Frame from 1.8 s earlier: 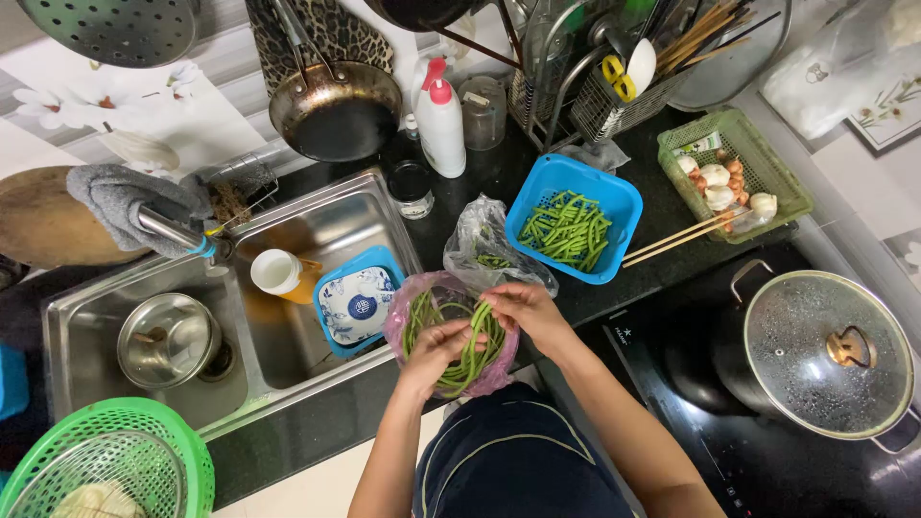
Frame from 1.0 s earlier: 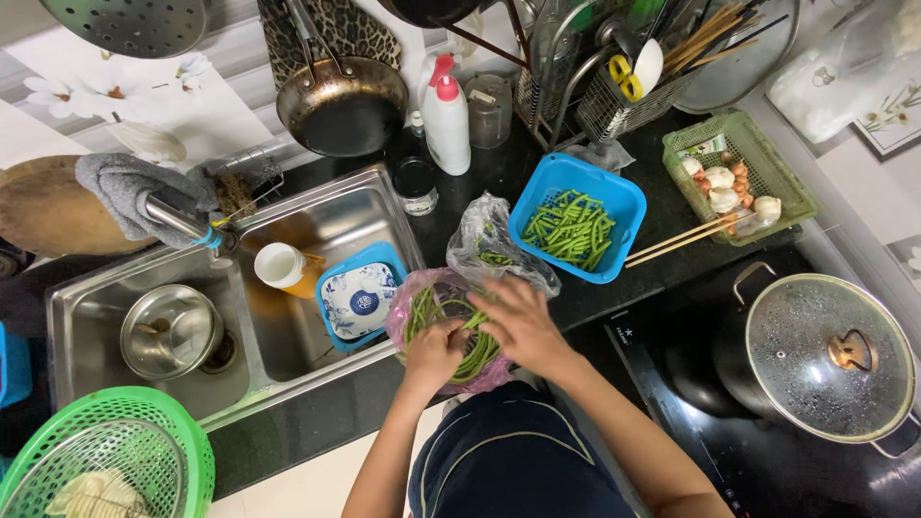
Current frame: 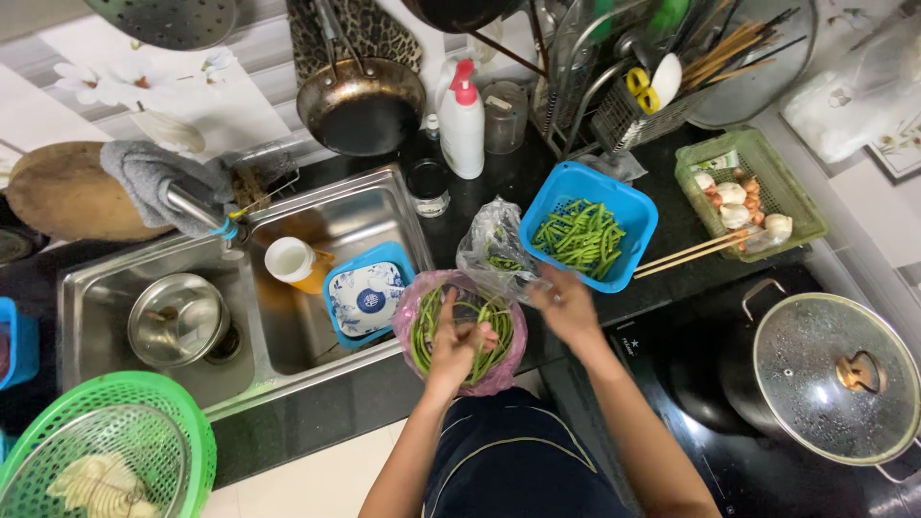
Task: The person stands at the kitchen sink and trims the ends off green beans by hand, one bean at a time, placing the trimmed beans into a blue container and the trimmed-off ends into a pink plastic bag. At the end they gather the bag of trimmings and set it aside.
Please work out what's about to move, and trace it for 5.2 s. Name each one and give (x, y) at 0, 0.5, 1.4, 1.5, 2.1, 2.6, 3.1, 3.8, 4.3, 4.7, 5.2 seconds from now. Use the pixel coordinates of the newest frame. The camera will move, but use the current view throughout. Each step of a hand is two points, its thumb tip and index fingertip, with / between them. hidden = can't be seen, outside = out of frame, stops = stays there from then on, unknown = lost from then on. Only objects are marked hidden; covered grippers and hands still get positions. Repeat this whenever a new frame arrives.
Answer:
bunch of long green beans: (482, 324) (483, 322) (482, 322) (482, 326) (474, 323) (483, 325) (481, 319) (500, 302) (595, 241) hidden hidden
left hand: (485, 326)/(452, 291) (474, 327)/(482, 313) (470, 335)/(486, 319) (478, 325)/(488, 312) (469, 317)/(480, 319) (474, 322)/(469, 303) (472, 332)/(480, 320) (494, 321)/(501, 331) (488, 271)/(493, 263) (488, 301)/(490, 294) (482, 367)/(474, 355)
right hand: (530, 288)/(537, 271) (508, 303)/(501, 311) (498, 335)/(487, 319) (491, 325)/(490, 317) (578, 238)/(600, 220) (494, 309)/(489, 307) (495, 296)/(496, 280) (527, 289)/(526, 288) (578, 259)/(596, 235) (519, 331)/(513, 321) (523, 339)/(520, 294)

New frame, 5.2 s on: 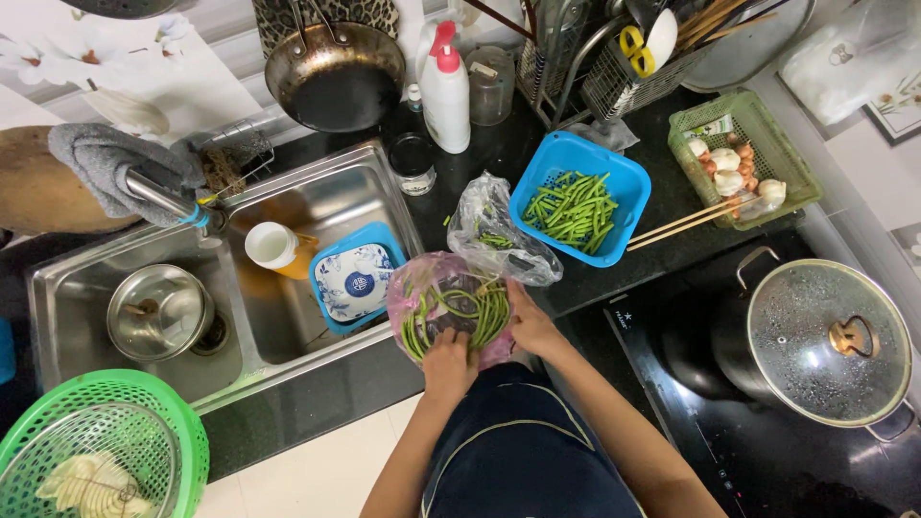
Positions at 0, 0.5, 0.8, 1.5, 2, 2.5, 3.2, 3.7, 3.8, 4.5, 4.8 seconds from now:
bunch of long green beans: (458, 325) (439, 299) (466, 302) (476, 289) (480, 284) (475, 293) (460, 302) (460, 305) (459, 310) (452, 305) (462, 307)
left hand: (474, 353)/(466, 342) (439, 339)/(442, 332) (456, 349)/(457, 338) (467, 298)/(459, 277) (472, 312)/(475, 292) (477, 315)/(483, 301) (456, 315)/(465, 328) (454, 319)/(458, 319) (455, 320)/(455, 314) (452, 315)/(464, 313) (461, 317)/(474, 317)
right hand: (515, 322)/(510, 277) (493, 318)/(487, 310) (465, 324)/(454, 315) (492, 311)/(485, 305) (487, 316)/(475, 297) (475, 331)/(469, 316) (486, 316)/(486, 329) (479, 287)/(474, 260) (470, 304)/(462, 279) (470, 293)/(468, 284) (465, 298)/(464, 300)

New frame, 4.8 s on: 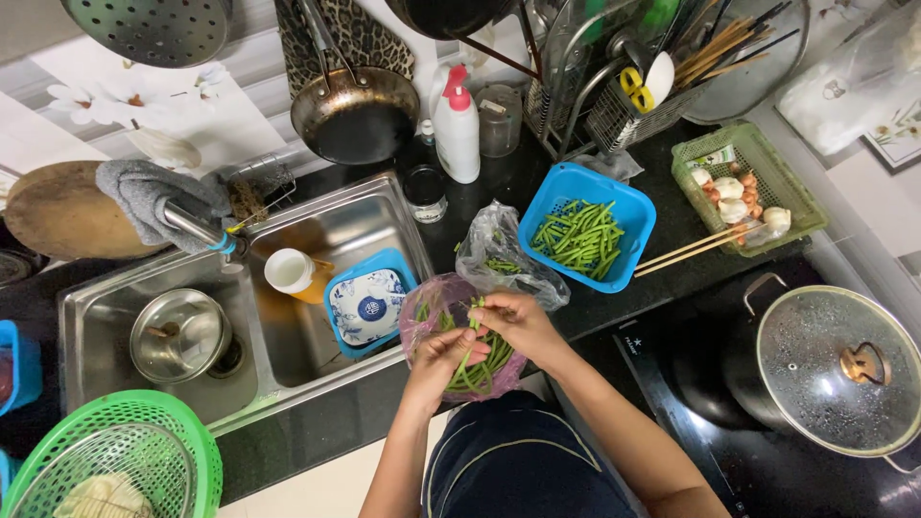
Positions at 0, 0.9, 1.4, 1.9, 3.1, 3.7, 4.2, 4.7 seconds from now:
bunch of long green beans: (472, 324) (495, 314) (490, 315) (488, 316) (497, 318) (483, 334) (501, 316) (495, 318)
left hand: (470, 333)/(483, 334) (489, 328)/(483, 317) (487, 327)/(497, 326) (483, 325)/(498, 326) (485, 327)/(488, 319) (485, 321)/(470, 292) (482, 328)/(488, 330) (491, 320)/(493, 316)
right hand: (475, 315)/(473, 316) (507, 313)/(506, 309) (585, 232)/(581, 228) (488, 313)/(481, 313) (544, 290)/(539, 288) (489, 320)/(484, 312) (527, 294)/(530, 271) (509, 322)/(503, 316)

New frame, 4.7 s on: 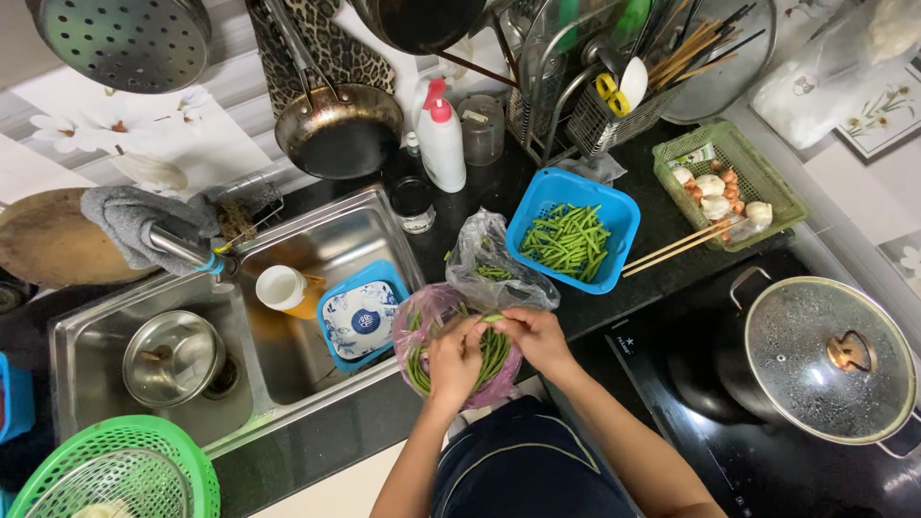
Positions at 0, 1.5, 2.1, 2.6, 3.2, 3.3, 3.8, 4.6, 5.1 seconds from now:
bunch of long green beans: (485, 322) (474, 334) (461, 365) (478, 366) (478, 338) (480, 337) (477, 319) (472, 329) (478, 328)
left hand: (480, 324)/(483, 320) (464, 340)/(473, 329) (462, 334)/(467, 324) (477, 333)/(470, 312) (469, 348)/(471, 344) (464, 344)/(469, 336) (471, 326)/(478, 322) (469, 333)/(482, 327) (487, 337)/(493, 333)
right hand: (499, 325)/(494, 320) (489, 332)/(486, 302) (556, 258)/(554, 252) (487, 327)/(489, 340) (501, 316)/(500, 285) (489, 343)/(481, 316) (493, 315)/(484, 318) (547, 263)/(536, 268) (517, 289)/(506, 291)

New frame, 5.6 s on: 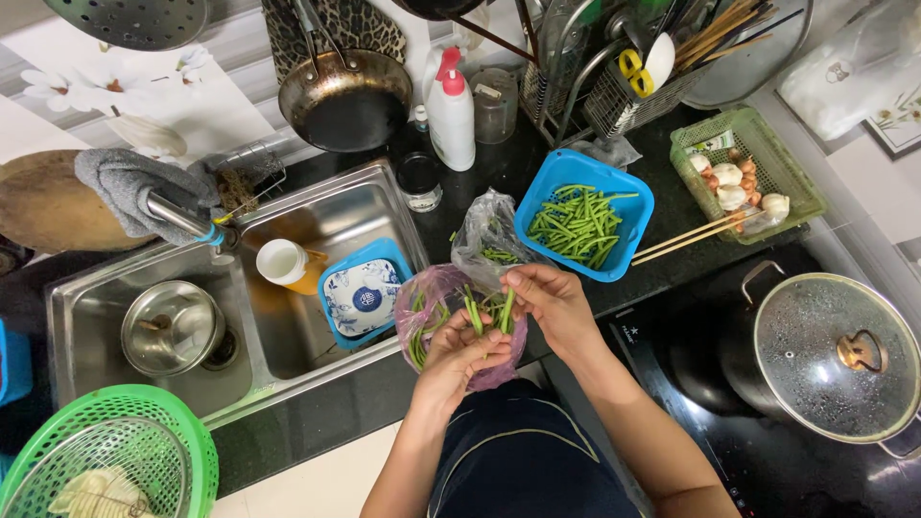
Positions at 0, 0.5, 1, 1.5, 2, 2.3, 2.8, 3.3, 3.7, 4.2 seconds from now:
bunch of long green beans: (473, 312) (477, 315) (493, 314) (497, 322) (500, 312) (510, 326) (542, 290) (528, 295) (593, 258) hidden
left hand: (494, 335)/(490, 321) (474, 325)/(487, 307) (479, 324)/(494, 323) (500, 340)/(501, 343) (486, 315)/(499, 321) (500, 351)/(514, 349) (498, 258)/(493, 255) (514, 294)/(521, 307) (454, 279)/(465, 284) (468, 252)/(469, 243)
right hand: (516, 278)/(507, 276) (558, 246)/(572, 215) (497, 304)/(494, 303) (493, 315)/(497, 318) (513, 309)/(513, 310) (517, 311)/(511, 315) (557, 279)/(556, 285) (538, 294)/(536, 298) (599, 257)/(597, 256) (542, 291)/(537, 277)

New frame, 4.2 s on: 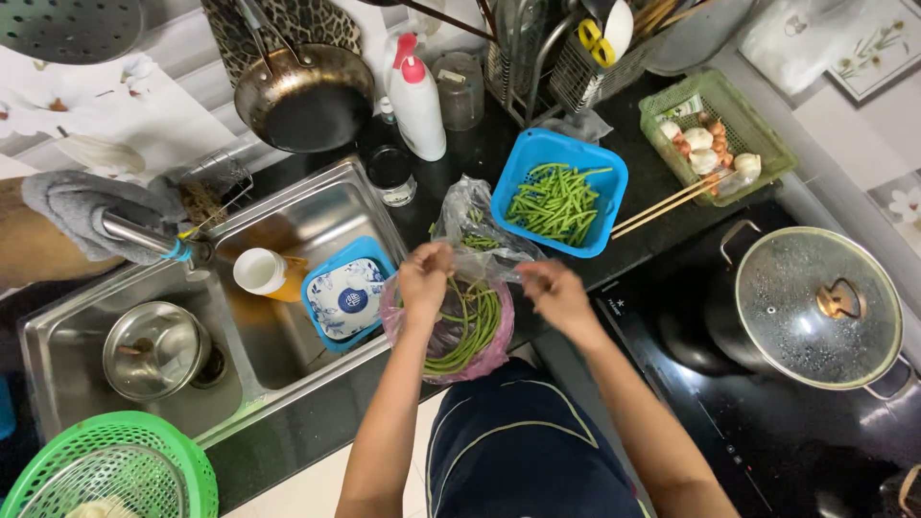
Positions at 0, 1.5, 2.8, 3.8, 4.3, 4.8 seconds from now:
bunch of long green beans: (479, 319) (483, 316) (482, 300) stops
left hand: (449, 251)/(450, 241) (482, 339)/(468, 322) (476, 324)/(461, 311) stops
right hand: (526, 284)/(520, 270) (567, 483)/(562, 473) (544, 485)/(544, 478) (524, 418)/(541, 393) unknown

